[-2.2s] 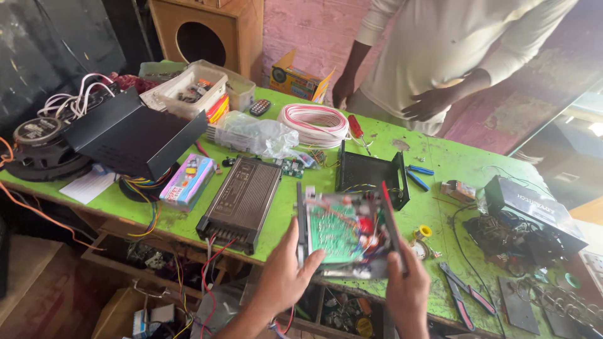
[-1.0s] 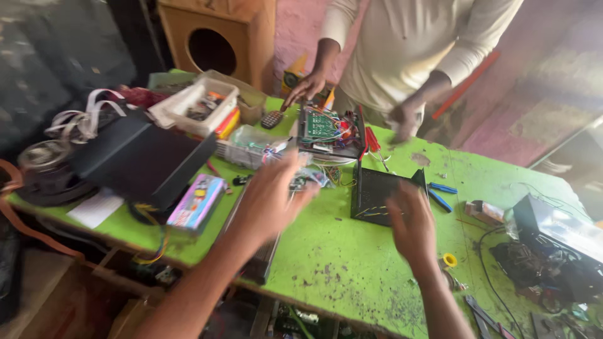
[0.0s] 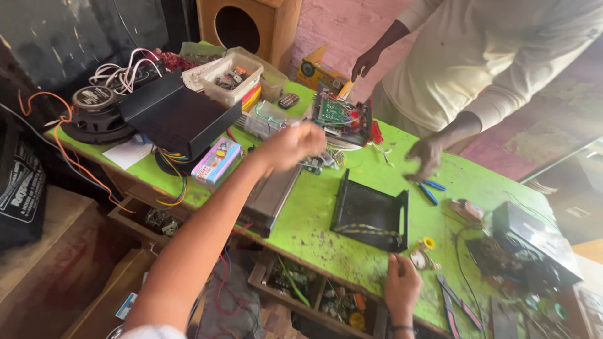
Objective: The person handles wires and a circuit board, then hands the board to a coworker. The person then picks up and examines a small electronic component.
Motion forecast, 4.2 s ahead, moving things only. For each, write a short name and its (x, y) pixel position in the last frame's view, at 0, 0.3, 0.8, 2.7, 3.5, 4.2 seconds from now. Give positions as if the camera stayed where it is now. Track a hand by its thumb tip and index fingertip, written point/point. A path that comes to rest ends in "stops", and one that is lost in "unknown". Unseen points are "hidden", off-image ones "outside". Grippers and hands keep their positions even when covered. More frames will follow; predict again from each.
open amplifier unit with green circuit board: (341, 115) (344, 115) (346, 114) (319, 75) stops
left hand: (329, 144)/(328, 140) (333, 97)/(320, 92) (326, 95)/(325, 87) (266, 272)/(281, 262) (283, 326)/(286, 289) (341, 43)/(339, 62)
right hand: (392, 257)/(394, 257) (389, 243)/(389, 245) (389, 242)/(389, 245) (387, 244)/(384, 256) (399, 254)/(401, 269) (402, 247)/(405, 256)

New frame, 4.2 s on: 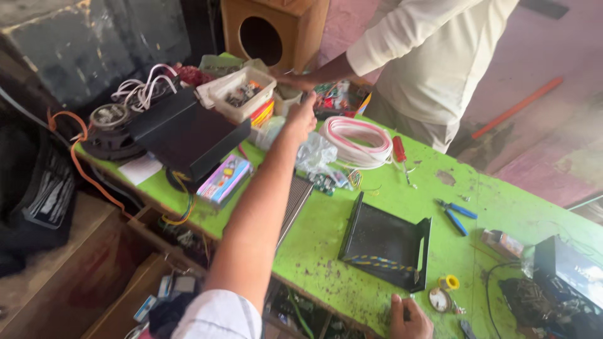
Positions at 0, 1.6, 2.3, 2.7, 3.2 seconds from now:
open amplifier unit with green circuit board: (337, 97) hidden (221, 263) (205, 306) (190, 303)
left hand: (325, 78)/(326, 95) (205, 116)/(203, 93) outside (14, 262)/outside outside
right hand: (394, 296)/(398, 306) (360, 213)/(359, 214) (183, 271)/(189, 264) (202, 245)/(209, 244) (201, 264)/(207, 262)

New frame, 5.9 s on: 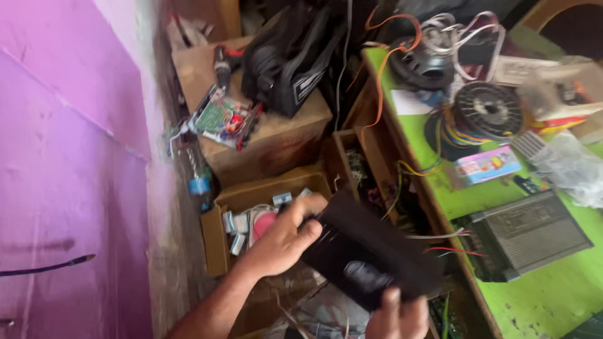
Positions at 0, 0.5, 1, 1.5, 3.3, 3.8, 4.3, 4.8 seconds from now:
black metal cover with white logo: (366, 254) (206, 130) (210, 100) (210, 106) hidden hidden hidden hidden
small clear bag of parts: outside outside outside outside outside outside outside (579, 325)
left hand: (318, 226)/(325, 206) (194, 148)/(205, 156) (205, 94)/(196, 106) (212, 112)/(208, 120) (359, 192)/(353, 184) outside outside outside
right hand: (393, 282)/(410, 265) (292, 209)/(292, 201) (322, 293)/(324, 284) (413, 266)/(421, 249) outside outside outside (563, 329)/outside

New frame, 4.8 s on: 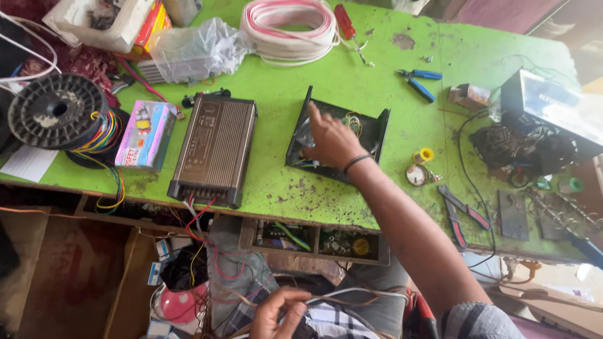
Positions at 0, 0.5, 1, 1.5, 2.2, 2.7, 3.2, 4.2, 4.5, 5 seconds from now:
small clear bag of parts: (305, 137) (347, 124) (392, 111) stops
blue-handled wire cutters: (419, 81) (419, 81) (419, 81) (419, 81) (419, 81) (412, 85) (446, 84) (413, 102) stops
small metal electronic component: hidden hidden hidden hidden (331, 222) hidden hidden (266, 189) (268, 187) (265, 192)
left hand: (300, 305)/(303, 298) (303, 209)/(295, 187) (306, 164)/(296, 146) (335, 205)/(333, 193) (326, 205)/(342, 208) (280, 254)/(290, 253) (288, 195)/(291, 185) (273, 181)/(276, 175) (274, 179)/(277, 173) (273, 183)/(276, 178)
right hand: (303, 150)/(313, 99) (396, 107)/(398, 95) (366, 190)/(379, 168) (431, 182)/(434, 173) (388, 189)/(391, 174) (410, 100)/(422, 87) (434, 89)/(452, 86) (423, 71)/(419, 71) (438, 61)/(436, 55) (492, 174)/(494, 170)

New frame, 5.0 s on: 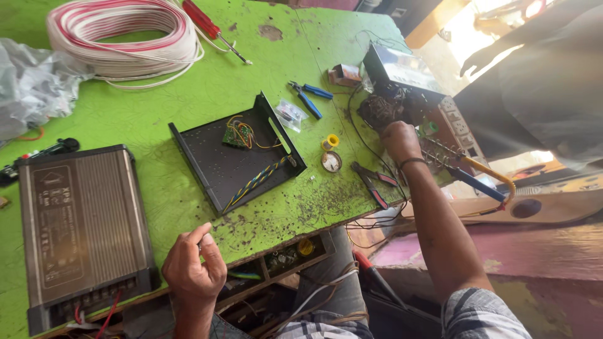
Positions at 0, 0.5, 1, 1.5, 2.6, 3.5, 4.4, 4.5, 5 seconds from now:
blue-handled wire cutters: (308, 95) (308, 95) (308, 95) (362, 120) (344, 287) (340, 292) (394, 202) (386, 188) (380, 164)
small metal electronic component: (200, 247) (197, 245) (194, 244) (219, 233) (315, 287) (308, 293) (305, 299) (303, 301) (313, 276)
left hand: (205, 232)/(206, 224) (206, 232)/(207, 225) (204, 234)/(194, 226) (227, 232)/(220, 219) (320, 293)/(313, 278) (314, 298)/(307, 284) (310, 303)/(304, 292) (310, 306)/(302, 294) (324, 289)/(310, 273)
right hand: (383, 138)/(383, 134) (400, 122)/(396, 119) (340, 105)/(344, 98) (375, 126)/(366, 110) (336, 297)/(335, 255) (331, 304)/(326, 270) (381, 206)/(394, 182) (371, 191)/(385, 168) (329, 282)/(331, 251)

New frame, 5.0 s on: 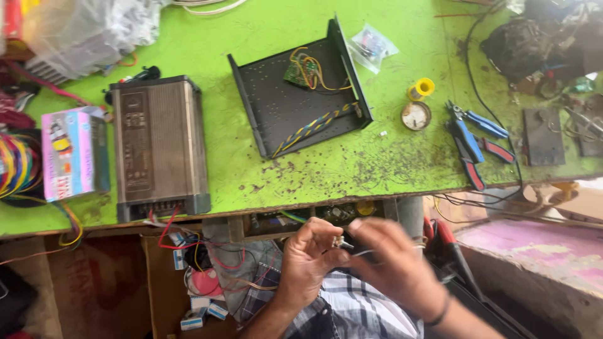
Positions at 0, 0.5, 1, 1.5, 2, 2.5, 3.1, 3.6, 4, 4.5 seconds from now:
small metal electronic component: (339, 242) (341, 249) (335, 253) (332, 255) (328, 252) (324, 256) (311, 262) (316, 260) (316, 255) (314, 255)
left hand: (347, 259)/(337, 237) (336, 256)/(338, 249) (329, 257)/(330, 252) (326, 256)/(330, 250) (320, 254)/(323, 253) (317, 256)/(322, 253) (303, 262)/(306, 263) (310, 258)/(314, 258) (310, 254)/(315, 254) (309, 253)/(313, 255)
right hand: (357, 253)/(364, 223) (343, 255)/(342, 239) (338, 258)/(338, 240) (337, 261)/(333, 243) (331, 262)/(328, 241) (329, 265)/(325, 246) (317, 271)/(313, 253) (322, 268)/(318, 251) stops

